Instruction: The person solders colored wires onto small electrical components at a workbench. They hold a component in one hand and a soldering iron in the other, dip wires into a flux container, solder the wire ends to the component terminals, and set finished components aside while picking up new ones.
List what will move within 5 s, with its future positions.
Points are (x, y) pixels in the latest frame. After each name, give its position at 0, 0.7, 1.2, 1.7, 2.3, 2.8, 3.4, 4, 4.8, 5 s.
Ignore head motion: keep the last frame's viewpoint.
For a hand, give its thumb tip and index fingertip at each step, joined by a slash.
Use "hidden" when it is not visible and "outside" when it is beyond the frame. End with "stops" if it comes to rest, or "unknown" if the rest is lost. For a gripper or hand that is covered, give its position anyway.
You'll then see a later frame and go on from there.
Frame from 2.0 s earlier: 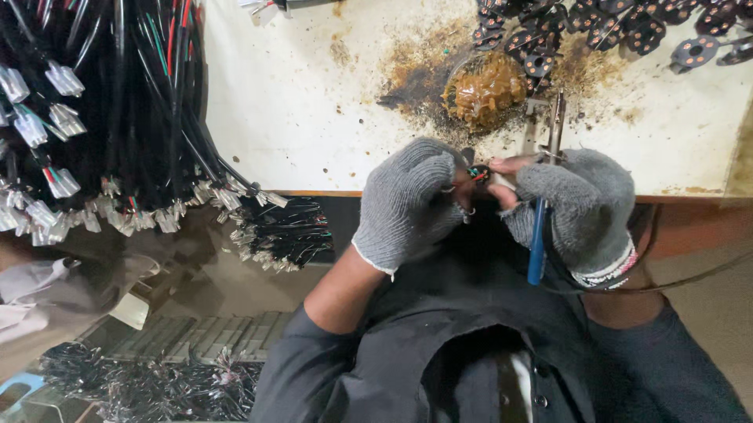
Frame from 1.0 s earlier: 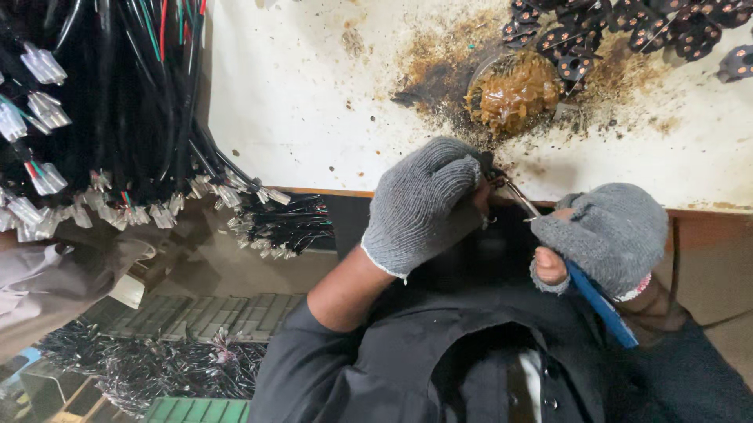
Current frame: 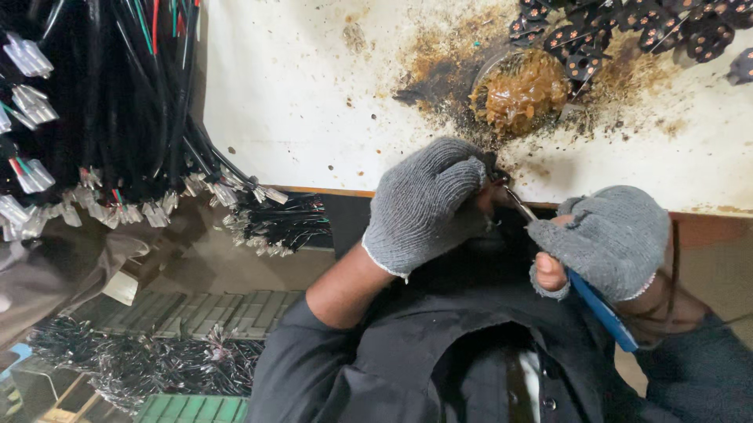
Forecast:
blue-handled soldering iron: (565, 261) (561, 267) (687, 220) (725, 86) (573, 219) (631, 224) (658, 225) (583, 208) (607, 239) (706, 282)
black cable with round terminal disc attached: (494, 179) (494, 184) (505, 193) (494, 198) (493, 191) (496, 192) (501, 160) hidden hidden hidden
black cable with red and green wires: hidden hidden hidden hidden hidden hidden hidden hidden (359, 218) (470, 274)
round black terminal disc: hidden hidden hidden hidden (539, 169) (520, 173) stops
left hand: (489, 199)/(479, 183) (491, 205)/(478, 191) (502, 201)/(494, 196) (490, 213)/(476, 204) (487, 204)/(476, 194) (491, 214)/(476, 206) (431, 174)/(454, 138) (229, 173)/(225, 186) (308, 261)/(306, 256) (432, 294)/(427, 279)
right hand: (529, 256)/(532, 235) (538, 251)/(529, 233) (613, 220)/(631, 180) (731, 70)/(677, 31) (532, 199)/(529, 203) (522, 220)/(548, 197) (578, 192)/(589, 174) (516, 200)/(529, 174) (529, 228)/(547, 210) (545, 274)/(558, 257)

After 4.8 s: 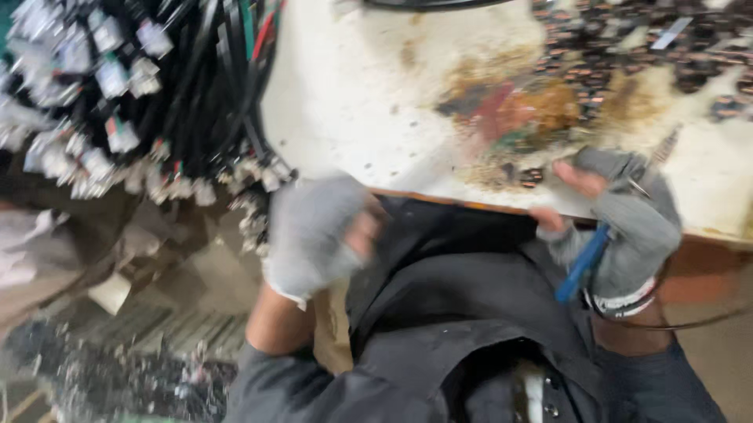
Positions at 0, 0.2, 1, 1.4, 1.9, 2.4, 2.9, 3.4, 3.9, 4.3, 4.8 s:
blue-handled soldering iron: (612, 221) (693, 259) (634, 306) (679, 264) (627, 232) (618, 237) (626, 184) (598, 195) (614, 227) (579, 249) (565, 250)
black cable with red and green wires: (412, 182) (493, 252) (509, 238) (500, 225) (509, 223) (506, 232) (491, 130) (482, 152) (510, 178) stops
left hand: (364, 215)/(364, 210) (458, 267)/(456, 253) (523, 251)/(523, 232) (515, 241)/(500, 236) (520, 234)/(518, 225) (523, 241)/(506, 229) (516, 136)/(496, 130) (507, 157)/(496, 150) (512, 192)/(505, 173) (513, 194)/(507, 168) (509, 195)/(503, 165)
right hand: (547, 211)/(562, 199) (559, 256)/(570, 242) (535, 279)/(536, 270) (567, 238)/(587, 231) (540, 231)/(549, 224) (533, 234)/(548, 221) (558, 163)/(587, 164) (545, 180)/(573, 181) (564, 232)/(578, 204) (550, 243)/(559, 224) (547, 245)/(547, 234)

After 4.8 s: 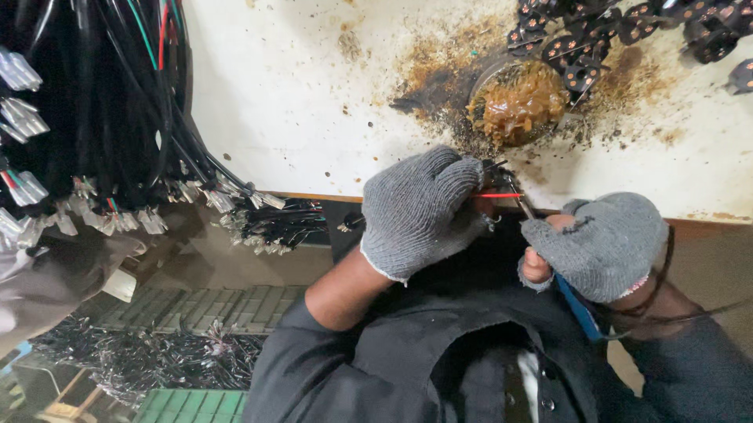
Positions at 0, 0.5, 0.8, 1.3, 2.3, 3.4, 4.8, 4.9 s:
blue-handled soldering iron: (553, 258) (560, 262) (550, 261) (553, 269) (555, 256) (629, 228) (636, 219) (639, 222)
black cable with red and green wires: (480, 195) (478, 199) (478, 197) (482, 201) (483, 199) (512, 226) (444, 155) (445, 168)
round black terminal disc: (498, 176) (499, 177) (498, 177) (500, 180) (496, 177) (514, 180) (439, 86) (434, 95)
left hand: (483, 215)/(472, 185) (483, 215)/(474, 185) (484, 214)/(470, 187) (486, 213)/(480, 186) (483, 210)/(473, 190) (507, 245)/(502, 231) (483, 149)/(464, 151) (480, 170)/(462, 176)
right hand: (532, 252)/(532, 241) (528, 258)/(533, 247) (523, 248)/(539, 258) (527, 257)/(533, 248) (530, 242)/(533, 234) (540, 233)/(598, 211) (549, 196)/(571, 191) (545, 195)/(563, 186)

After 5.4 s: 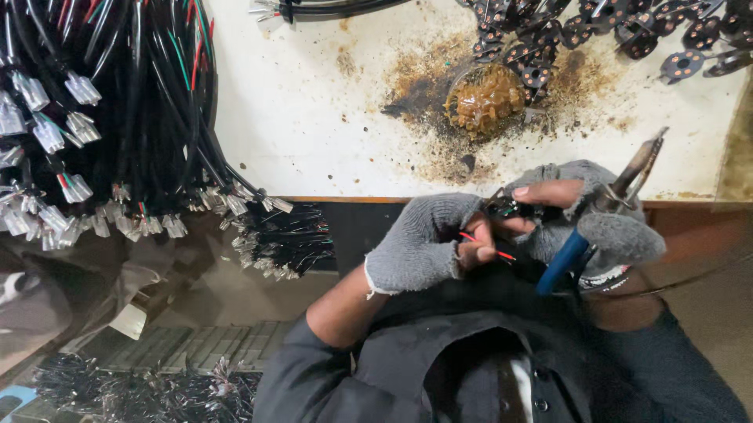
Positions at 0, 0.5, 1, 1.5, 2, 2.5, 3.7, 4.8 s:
blue-handled soldering iron: (594, 217) (535, 203) (534, 195) (545, 233) (530, 241) (524, 244) (566, 244) (580, 187)
black cable with red and green wires: (466, 233) (459, 189) (468, 177) (465, 173) (458, 167) (456, 171) (462, 176) (462, 174)
round black terminal disc: (504, 206) (474, 179) (473, 169) (474, 172) (465, 163) (461, 166) (470, 172) (469, 172)
left hand: (495, 257)/(482, 250) (461, 211)/(451, 193) (464, 186)/(457, 178) stops
right hand: (520, 221)/(519, 193) (488, 191)/(490, 176) (489, 192)/(497, 179) (505, 251)/(513, 202) (508, 234)/(502, 220) (505, 240)/(498, 225) (527, 233)/(530, 211) (516, 174)/(529, 158)

